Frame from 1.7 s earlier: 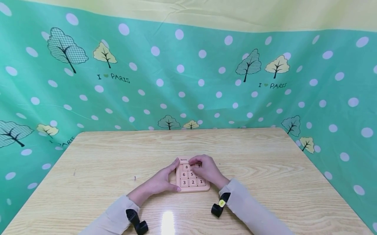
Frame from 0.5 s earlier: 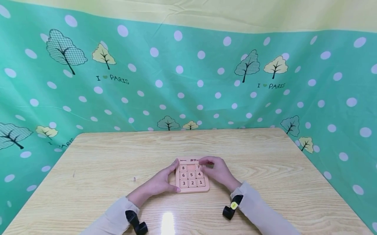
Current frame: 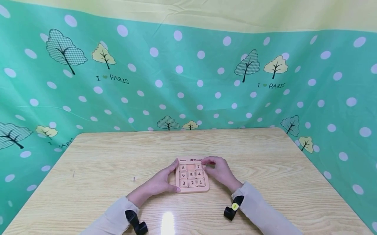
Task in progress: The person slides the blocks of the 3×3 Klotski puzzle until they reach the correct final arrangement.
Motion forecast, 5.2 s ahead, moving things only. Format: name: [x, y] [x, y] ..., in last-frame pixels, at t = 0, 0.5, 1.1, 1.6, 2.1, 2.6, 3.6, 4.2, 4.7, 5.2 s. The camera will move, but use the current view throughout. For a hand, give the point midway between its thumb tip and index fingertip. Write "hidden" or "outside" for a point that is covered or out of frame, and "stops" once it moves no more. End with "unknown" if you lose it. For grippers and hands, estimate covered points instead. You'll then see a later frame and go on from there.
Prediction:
wooden tile numbered 7: [199, 167] [198, 167] [192, 167] stops
right hand: [201, 167] [199, 167] [194, 167] [192, 168] [199, 174] [198, 174] [197, 167] [196, 169] [197, 178] [198, 183]

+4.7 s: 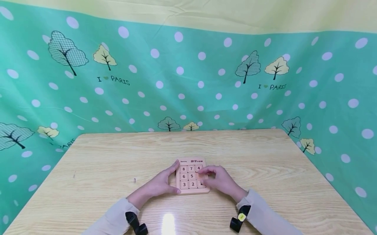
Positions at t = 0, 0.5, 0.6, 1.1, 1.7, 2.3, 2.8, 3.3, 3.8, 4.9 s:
wooden tile numbered 1: [201, 183] [201, 183] [201, 183] [200, 177] [200, 176] hidden hidden hidden hidden [200, 175]
wooden tile numbered 2: [193, 184] [193, 184] [193, 184] [193, 184] [193, 184] [193, 184] [193, 184] [193, 184] [194, 184] [201, 184]
right hand: [198, 179] [198, 184] [198, 184] [198, 178] [196, 176] [188, 184] [186, 186] [186, 185] [187, 186] [194, 186]

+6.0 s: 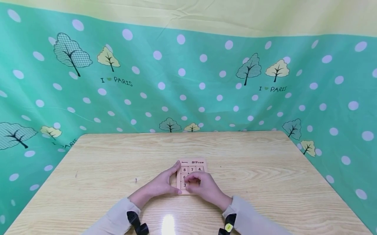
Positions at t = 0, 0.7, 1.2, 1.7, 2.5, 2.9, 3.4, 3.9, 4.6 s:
wooden tile numbered 3: [185, 185] [185, 185] [185, 186] [190, 185] stops
wooden tile numbered 6: [184, 178] [184, 178] [184, 178] [184, 178] [184, 178] [185, 177] [185, 177] [185, 181] [185, 185]

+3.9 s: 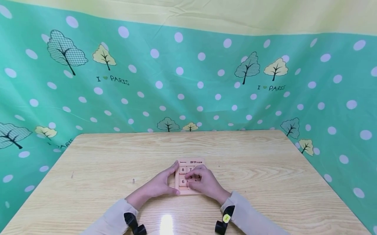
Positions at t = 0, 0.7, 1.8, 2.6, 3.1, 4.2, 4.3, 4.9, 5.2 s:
wooden tile numbered 8: [183, 170] [183, 170] [183, 170] [183, 172] [183, 175] stops
right hand: [184, 183] [183, 186] [183, 171] [182, 174] [183, 176] [191, 171] stops

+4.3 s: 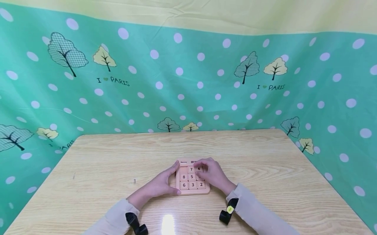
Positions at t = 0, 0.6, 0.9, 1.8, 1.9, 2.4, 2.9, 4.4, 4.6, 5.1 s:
wooden tile numbered 7: [191, 169] [191, 169] [190, 169] [183, 170] stops
wooden tile numbered 4: [199, 169] [199, 169] [199, 169] [199, 169] [199, 169] [199, 169] [199, 169] [191, 170] stops
right hand: [193, 170] [192, 170] [191, 170] [184, 170] [185, 170] [193, 169] [202, 169] [192, 170] [193, 170] [199, 176]

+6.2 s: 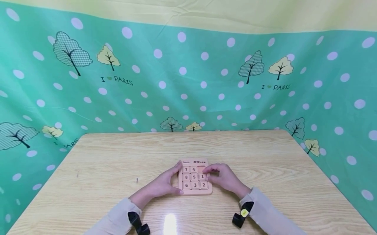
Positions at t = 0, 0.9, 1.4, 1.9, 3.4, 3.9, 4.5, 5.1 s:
wooden tile numbered 1: [203, 177] [201, 170] stops
wooden tile numbered 2: [204, 185] [204, 185] [204, 185] [203, 185] [202, 177] [202, 177] hidden hidden
right hand: [203, 178] [201, 172] [201, 172] [202, 186] [201, 179] [199, 180] [192, 185] [188, 187]

